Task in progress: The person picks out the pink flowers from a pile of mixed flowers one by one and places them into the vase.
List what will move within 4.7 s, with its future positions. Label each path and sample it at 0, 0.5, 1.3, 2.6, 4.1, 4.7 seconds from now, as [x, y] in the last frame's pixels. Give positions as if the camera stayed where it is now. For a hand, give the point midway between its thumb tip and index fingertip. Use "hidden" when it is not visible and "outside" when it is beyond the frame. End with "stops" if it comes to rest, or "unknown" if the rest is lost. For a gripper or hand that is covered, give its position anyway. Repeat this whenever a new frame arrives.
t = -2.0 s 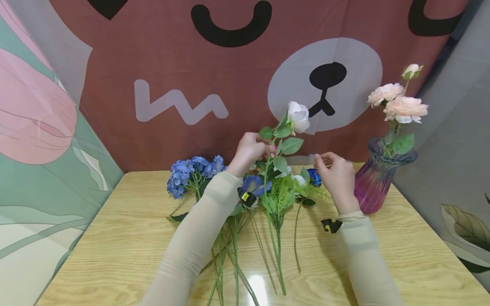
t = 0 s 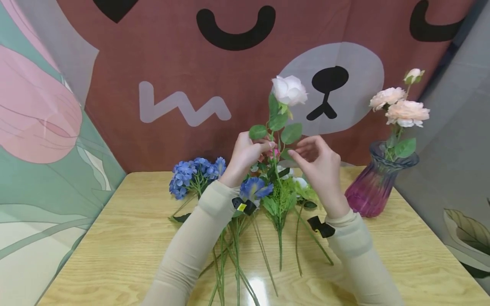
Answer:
pale pink rose with long leafy stem: [275, 141] [273, 140] [271, 139] [271, 139] [329, 89] [346, 73]
left hand: [276, 143] [274, 142] [272, 141] [264, 144] [199, 164] [182, 171]
right hand: [296, 149] [278, 163] [274, 164] [275, 160] [318, 115] [337, 96]

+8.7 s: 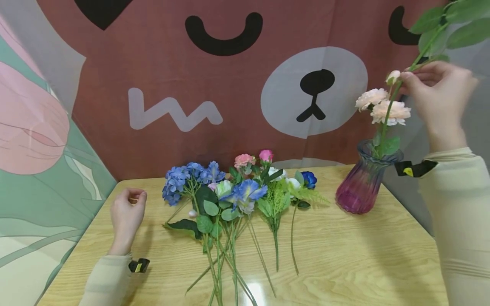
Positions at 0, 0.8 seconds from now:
pale pink rose with long leafy stem: [425, 51] [404, 75]
right hand: [410, 73] [391, 96]

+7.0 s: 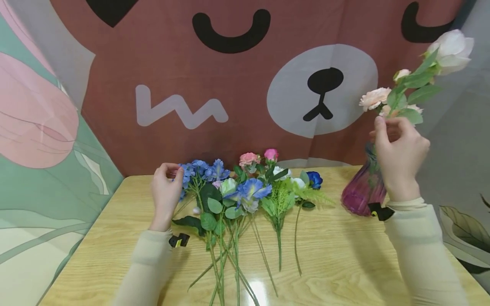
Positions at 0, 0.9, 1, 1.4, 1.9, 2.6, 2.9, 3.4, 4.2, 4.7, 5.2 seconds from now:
pale pink ruffled peony with bud: [250, 206] [250, 206] [250, 206] [250, 206] [250, 206] [250, 206] [250, 206] [250, 206] [251, 199] [247, 188] [245, 180]
blue iris flower: [252, 190] [252, 190] [252, 190] [252, 190] [252, 190] [252, 190] [252, 190] [252, 187] [243, 181] [236, 172] [235, 165]
left hand: [181, 168] [202, 160] [203, 159] [213, 158] [238, 169] [247, 198] [243, 205] [246, 213] [240, 210] [236, 199] [242, 196]
right hand: [384, 119] [357, 134] [352, 136] [341, 142] [332, 147] [318, 153] [316, 155] [318, 155] stops

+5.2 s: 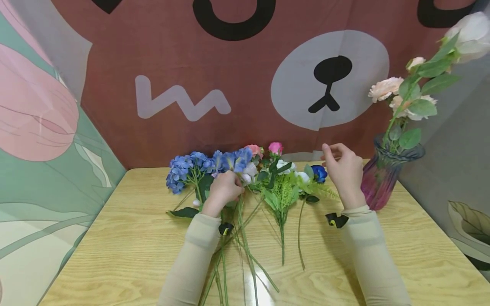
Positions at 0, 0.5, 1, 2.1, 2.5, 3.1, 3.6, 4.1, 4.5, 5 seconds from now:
pale pink ruffled peony with bud: [248, 175] [248, 168] [243, 163] [241, 168] [239, 169] [233, 163] [232, 155] [233, 146] [235, 141] [235, 139]
blue iris flower: [237, 160] [238, 155] [230, 148] [234, 149] [231, 151] [245, 147] [252, 167] stops
left hand: [245, 191] [246, 184] [245, 176] [228, 181] [231, 182] [230, 177] [225, 170] [231, 161] [236, 155] [239, 152]
right hand: [327, 148] [327, 147] [326, 148] [326, 148] [325, 149] [326, 149] [325, 149] [324, 149] [320, 149] [310, 150]

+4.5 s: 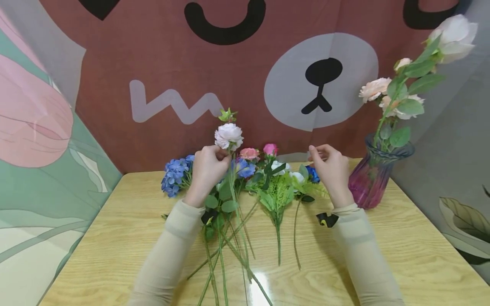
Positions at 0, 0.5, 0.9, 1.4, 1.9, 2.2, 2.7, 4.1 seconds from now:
pale pink ruffled peony with bud: [229, 143] [229, 141] [227, 139] [225, 136] [227, 136] [231, 136] [234, 137] [239, 138]
left hand: [231, 156] [233, 154] [234, 153] [236, 149] [240, 148] [244, 148] [248, 149] [251, 151]
right hand: [313, 149] [303, 150] [297, 151] [291, 151] [280, 151] [274, 154] [264, 163] [261, 168]

